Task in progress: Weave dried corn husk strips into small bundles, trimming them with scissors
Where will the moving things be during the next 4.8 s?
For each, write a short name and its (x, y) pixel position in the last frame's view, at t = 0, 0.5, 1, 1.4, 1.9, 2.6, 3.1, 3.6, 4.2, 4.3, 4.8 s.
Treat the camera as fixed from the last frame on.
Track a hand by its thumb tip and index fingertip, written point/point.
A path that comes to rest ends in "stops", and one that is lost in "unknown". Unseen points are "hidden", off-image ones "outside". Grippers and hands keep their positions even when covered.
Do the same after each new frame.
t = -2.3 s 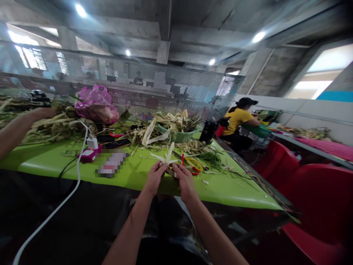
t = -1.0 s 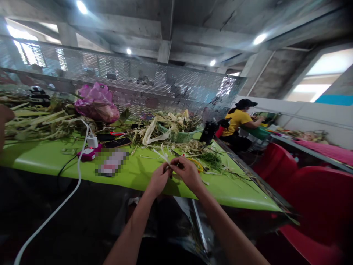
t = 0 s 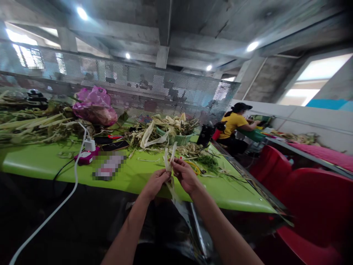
right hand: (172, 163)/(172, 161) (173, 166)/(173, 165) (174, 171)/(176, 171) (170, 173)/(167, 173) (175, 169)/(173, 169) (176, 169)/(175, 169) (177, 168)/(177, 170) (178, 168)/(178, 170) (175, 168)/(173, 170) stops

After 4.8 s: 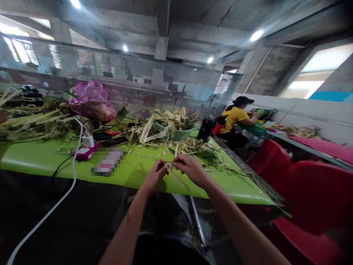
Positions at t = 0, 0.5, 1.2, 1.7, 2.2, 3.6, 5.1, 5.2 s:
pale woven corn husk strips: (169, 167) (170, 167) (170, 168) (169, 168) (171, 166) (176, 160) (173, 158) (172, 159)
right hand: (174, 163)/(173, 166) (174, 164)/(174, 166) (173, 165)/(172, 167) (173, 166)/(171, 161) (172, 166)/(171, 160) (177, 162)/(177, 165) (182, 162)/(181, 157) (184, 162)/(183, 157)

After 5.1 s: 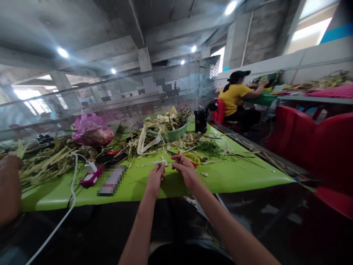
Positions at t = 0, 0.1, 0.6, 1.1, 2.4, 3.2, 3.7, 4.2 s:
left hand: (165, 164)/(165, 167) (164, 165)/(164, 167) (168, 168)/(171, 170) (170, 168)/(174, 169) (164, 166)/(167, 167) (164, 166)/(166, 169) (168, 170)/(169, 167) (169, 168)/(171, 168)
right hand: (173, 163)/(173, 159) (175, 163)/(175, 159) (170, 163)/(171, 165) (173, 162)/(174, 157) (168, 168)/(169, 167) (170, 165)/(171, 167) (162, 165)/(161, 163) (159, 160)/(160, 161)

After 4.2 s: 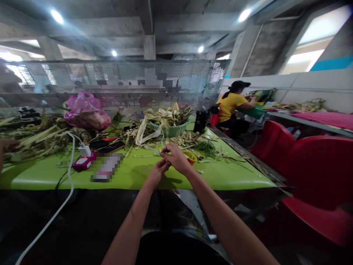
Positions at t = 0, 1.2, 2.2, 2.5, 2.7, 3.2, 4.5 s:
pale woven corn husk strips: (163, 156) (167, 159) (164, 159) (163, 159) (161, 159) (165, 158) (170, 161)
left hand: (171, 161)/(172, 161) (166, 157)/(168, 157) (164, 159)/(161, 156) (162, 158)/(158, 156) (161, 158)/(158, 156) (164, 158)/(164, 157) (170, 161)/(171, 164)
right hand: (162, 152)/(163, 153) (170, 154)/(169, 158) (164, 167)/(163, 170) (163, 172)/(162, 174) (163, 175)/(162, 176) (169, 160)/(169, 159) (174, 158)/(174, 160)

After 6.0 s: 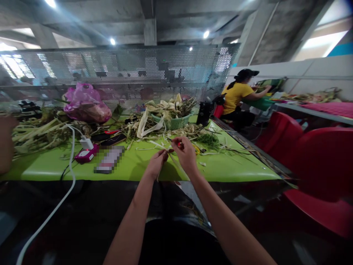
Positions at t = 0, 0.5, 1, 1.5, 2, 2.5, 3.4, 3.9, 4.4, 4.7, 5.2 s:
pale woven corn husk strips: (168, 151) (167, 151) (171, 153) (172, 154) (173, 155) (167, 151) (168, 150) (176, 151) (177, 151) (176, 153) (175, 153)
left hand: (170, 152)/(172, 151) (167, 152)/(170, 150) (172, 156)/(172, 155) (172, 153)/(171, 157) (173, 155)/(172, 157) (167, 150)/(165, 150) (168, 151)/(165, 150) (150, 142)/(170, 151) (169, 158)/(171, 149) (164, 148)/(174, 154) (158, 144)/(172, 155)
right hand: (172, 144)/(172, 142) (171, 154)/(172, 155) (173, 152)/(172, 151) (175, 151)/(176, 154) (175, 152)/(177, 154) (174, 154)/(176, 153) (171, 152)/(168, 152) (179, 149)/(178, 151) (182, 148)/(181, 150) (181, 149)/(180, 151) (178, 151)/(179, 153)

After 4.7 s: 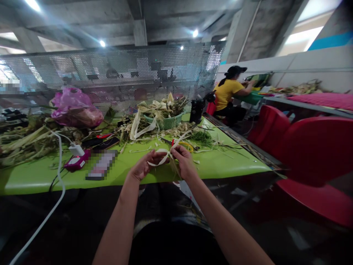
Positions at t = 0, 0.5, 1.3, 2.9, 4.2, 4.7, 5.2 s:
pale woven corn husk strips: (168, 153) (167, 154) (167, 153) (166, 155) (157, 153) (163, 155) (165, 154)
left hand: (155, 150)/(166, 154) (149, 146)/(164, 155) (168, 154)/(169, 155) (167, 157)/(167, 156) (161, 150)/(159, 151) (164, 153)/(163, 152) (167, 158)/(165, 154)
right hand: (173, 149)/(173, 151) (171, 152)/(171, 153) (170, 153)/(170, 153) (167, 153)/(168, 154) (162, 172)/(151, 169) (166, 156)/(166, 155) (169, 151)/(170, 153)

